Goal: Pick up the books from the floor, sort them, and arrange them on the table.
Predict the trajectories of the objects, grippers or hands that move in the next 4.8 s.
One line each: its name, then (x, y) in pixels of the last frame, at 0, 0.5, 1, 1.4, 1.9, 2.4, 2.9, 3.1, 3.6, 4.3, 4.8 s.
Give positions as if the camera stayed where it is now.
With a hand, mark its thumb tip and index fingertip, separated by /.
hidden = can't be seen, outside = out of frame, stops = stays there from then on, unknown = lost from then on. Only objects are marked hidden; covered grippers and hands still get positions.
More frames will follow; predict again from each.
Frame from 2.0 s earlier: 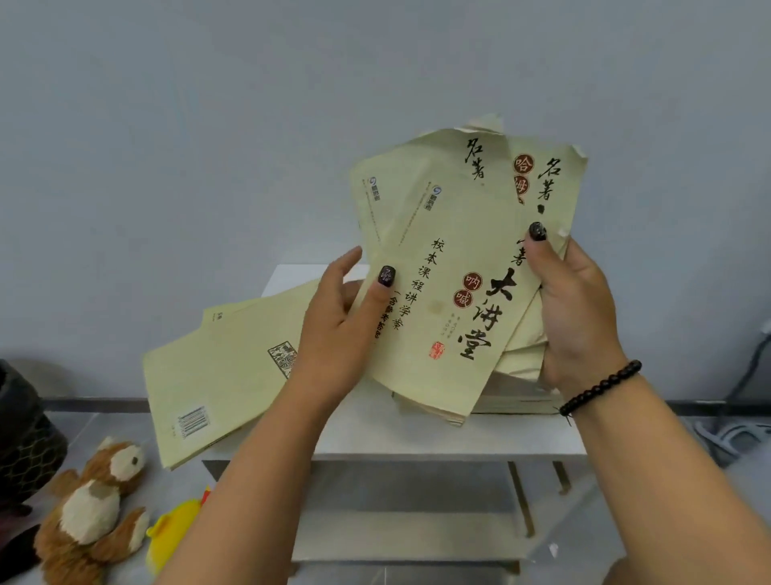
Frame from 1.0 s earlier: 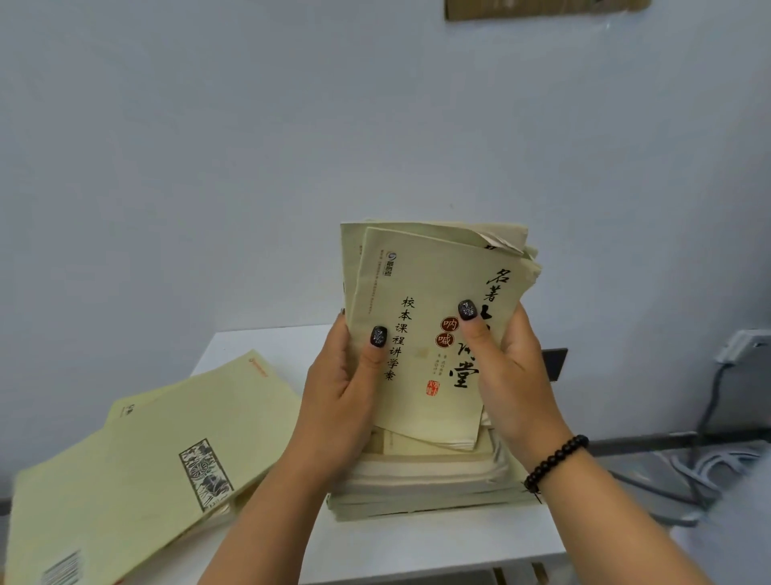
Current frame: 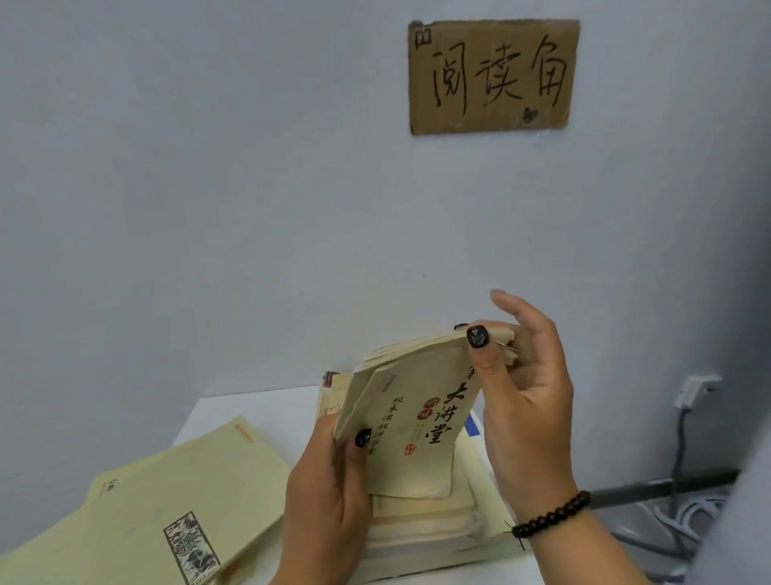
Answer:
bunch of thin pale green booklets: (416, 416) (427, 413) (406, 399) (371, 376) (377, 426) (375, 444) (378, 446) (380, 446) (402, 447) stops
left hand: (365, 433)/(380, 412) (371, 419)/(382, 410) (356, 398)/(365, 400) (333, 388)/(343, 393) (302, 413)/(312, 416) (356, 473)/(346, 453) (356, 449)/(358, 437) (354, 454)/(363, 435) (397, 471)/(358, 432) (391, 466)/(369, 428) (343, 442)/(299, 393)
right hand: (474, 333)/(490, 301) (506, 336)/(492, 307) (415, 396)/(419, 373) (407, 395)/(404, 381) (416, 411)/(408, 433) (413, 436)/(422, 466) (453, 422)/(480, 416) (418, 447)/(452, 401) (437, 442)/(449, 399) (415, 465)/(421, 416) (443, 421)/(448, 406)

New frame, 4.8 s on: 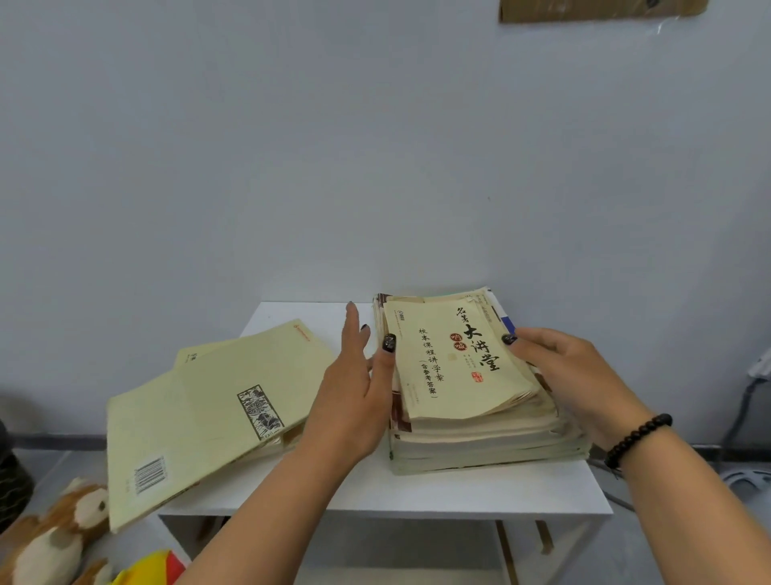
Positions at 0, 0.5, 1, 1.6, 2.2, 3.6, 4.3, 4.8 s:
bunch of thin pale green booklets: (455, 355) (455, 355) (455, 355) (455, 355) (464, 355) (456, 380) (467, 393) (472, 398)
pale green textbook with round portrait: (217, 410) (224, 409) (197, 308) (278, 343) (578, 267) (506, 329) (519, 345) (528, 317)
left hand: (398, 339)/(357, 295) (313, 421)/(304, 380) (193, 311)/(195, 286) (178, 267)/(228, 284) (390, 343)/(385, 326) (417, 374)/(429, 332) (466, 397)/(444, 346) (455, 373)/(454, 344)
right hand: (497, 337)/(501, 329) (366, 403)/(358, 385) (364, 389)/(354, 369) (395, 352)/(379, 330) (604, 302)/(596, 291) (544, 321)/(537, 329) (564, 346)/(550, 351) (571, 326)/(571, 312)

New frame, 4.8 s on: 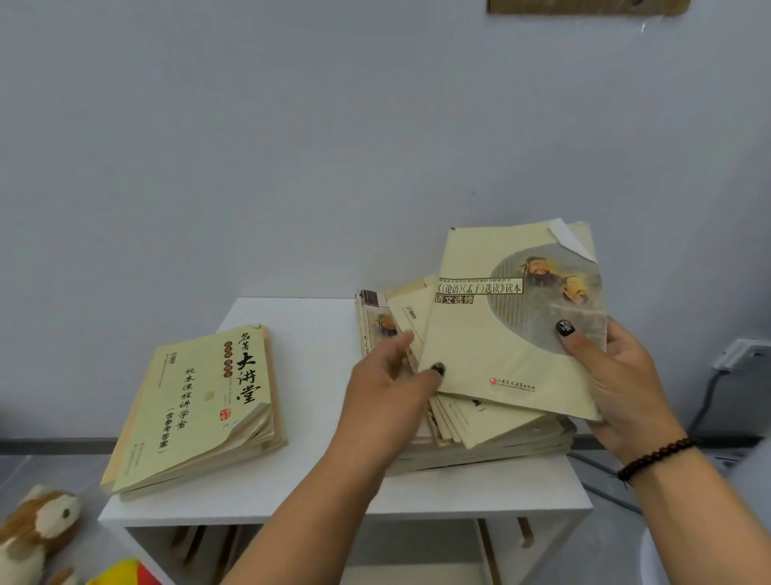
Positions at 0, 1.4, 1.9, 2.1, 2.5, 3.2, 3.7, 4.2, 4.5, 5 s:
bunch of thin pale green booklets: (458, 398) (275, 321) (413, 345) (424, 355) (420, 363) (420, 363) (417, 362) (441, 367) (439, 360) (444, 364)
pale green textbook with round portrait: (516, 316) (456, 355) (501, 364) (505, 371) (503, 383) (503, 383) (503, 383) hidden hidden hidden
left hand: (440, 372)/(439, 342) (247, 334)/(263, 315) (353, 307)/(369, 317) (375, 318)/(380, 309) (375, 345)/(381, 327) (375, 344)/(385, 318) (373, 343)/(384, 318) (400, 342)/(401, 321) (399, 330)/(395, 314) (375, 342)/(374, 315)
right hand: (556, 323)/(556, 310) (487, 348)/(481, 358) (480, 352)/(485, 368) (482, 352)/(495, 380) (487, 335)/(475, 320) (466, 316)/(455, 310) (465, 318)/(474, 291) (468, 318)/(453, 315) (478, 302)/(457, 311) (478, 337)/(484, 305)

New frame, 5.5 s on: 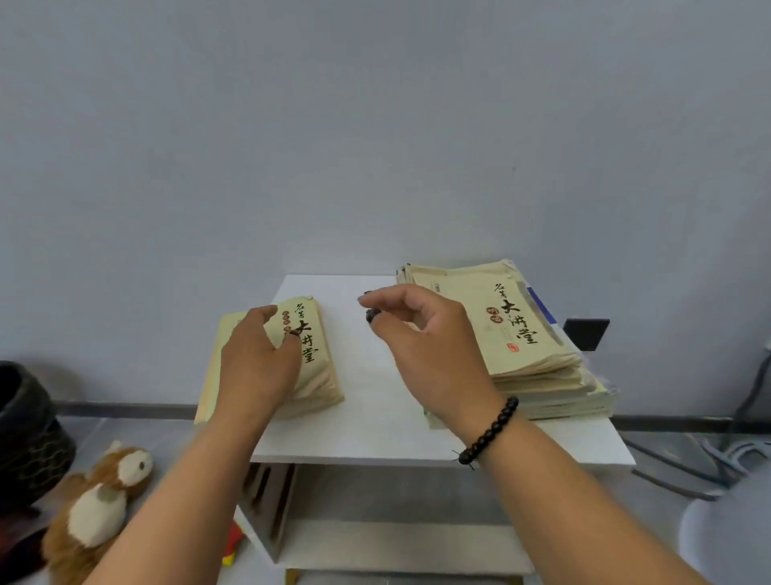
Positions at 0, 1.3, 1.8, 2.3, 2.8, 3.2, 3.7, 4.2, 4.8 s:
thin pale green booklet with calligraphy: (275, 352) (285, 292) (466, 291) (484, 317) (483, 323) stops
thick tan book: hidden (265, 370) (265, 370) (265, 370) (265, 370) (265, 370) (257, 360) (279, 357) (293, 323)
pink notebook: hidden (332, 364) (332, 364) (332, 364) (332, 364) (332, 364) (278, 359) (232, 354) (290, 222)
left hand: (288, 332)/(275, 302) (218, 295)/(187, 256) (424, 288)/(392, 253) (445, 309)/(432, 278) (434, 320)/(428, 290) (312, 329)/(321, 304) (222, 368)/(203, 351) (247, 367)/(218, 341) (279, 363)/(244, 329)
right hand: (368, 314)/(354, 303) (338, 339)/(329, 339) (525, 327)/(520, 303) (558, 349)/(541, 321) (575, 317)/(568, 291) (401, 333)/(396, 303) (284, 362)/(315, 342) (324, 376)/(347, 336) (281, 330)/(339, 307)

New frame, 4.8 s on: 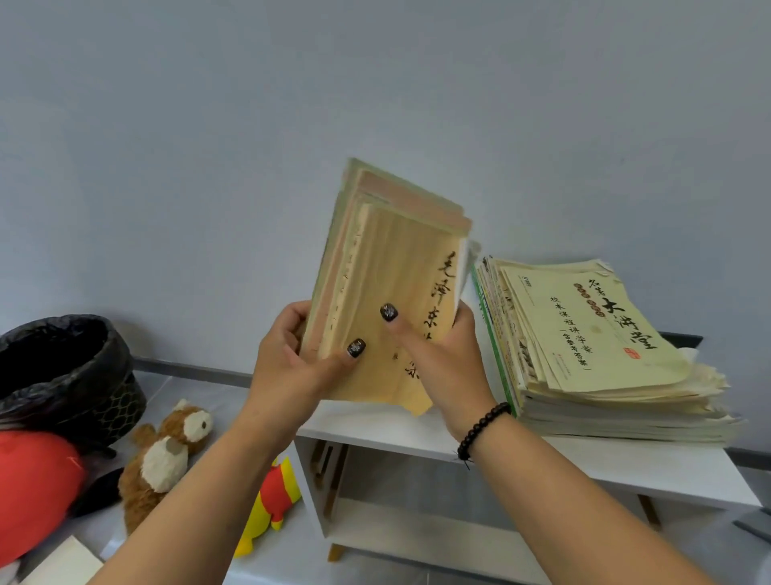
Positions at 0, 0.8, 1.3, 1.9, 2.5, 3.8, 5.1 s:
thick tan book: (392, 308) (363, 333) (370, 330) (379, 334) (409, 315) (719, 289) outside
pale green Old Man and the Sea booklet: hidden (296, 312) (300, 291) (320, 255) (323, 271) (597, 253) (637, 327)
pink notebook: (385, 203) (353, 241) (358, 236) (329, 205) (311, 190) (397, 318) (469, 327)
light green book with ink picture: (359, 175) (346, 224) (348, 214) (346, 276) (345, 333) stops
left hand: (376, 347)/(338, 309) (283, 294)/(258, 254) (301, 305)/(296, 291) (303, 302)/(306, 316) (307, 269)/(322, 282) (371, 310)/(372, 310) (655, 414)/(590, 313)
right hand: (377, 313)/(425, 295) (394, 315)/(412, 298) (409, 313)/(420, 280) (409, 310)/(419, 305) (443, 280)/(452, 286) (722, 262)/(690, 262) outside

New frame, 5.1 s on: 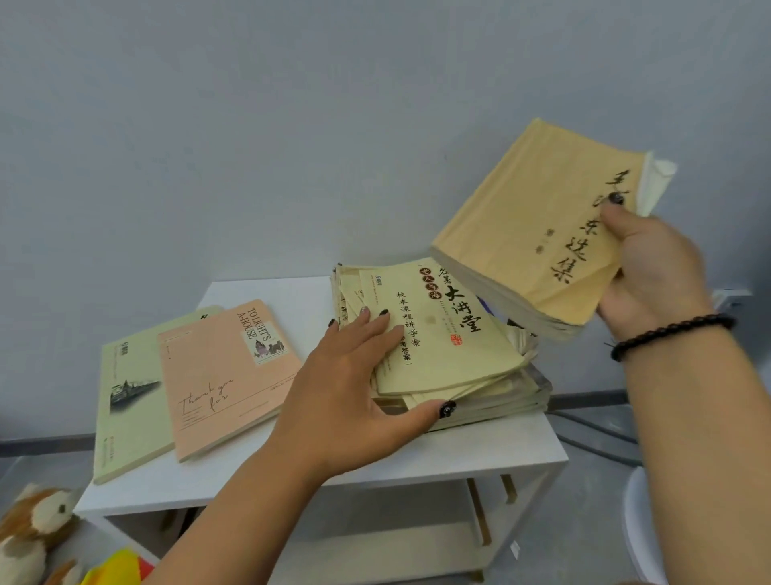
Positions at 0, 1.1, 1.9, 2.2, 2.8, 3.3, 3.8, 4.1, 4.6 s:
bunch of thin pale green booklets: hidden hidden (357, 271) (225, 220) (331, 209) (436, 239) (430, 254) (435, 261) (436, 253)
thick tan book: (548, 223) (469, 305) (489, 281) (514, 273) (476, 142) (454, 149) (445, 163) (444, 168) (447, 156)
pale green Old Man and the Sea booklet: (436, 323) (402, 306) (397, 295) (307, 237) (428, 279) (447, 274) (436, 277) (441, 284) (443, 271)
left hand: (446, 409)/(406, 313) (447, 328)/(375, 269) (381, 253)/(385, 251) (231, 211)/(227, 202) (365, 213)/(343, 203) (424, 239)/(353, 166) (457, 262)/(391, 202) (457, 264)/(384, 180) (464, 261)/(397, 223)
right hand: (594, 209)/(591, 203) (503, 287)/(490, 276) (544, 231)/(538, 216) (591, 218)/(572, 214) (526, 209)/(505, 220) (599, 155)/(521, 139) (482, 183)/(551, 103) (505, 182)/(523, 161) (487, 207)/(467, 194)

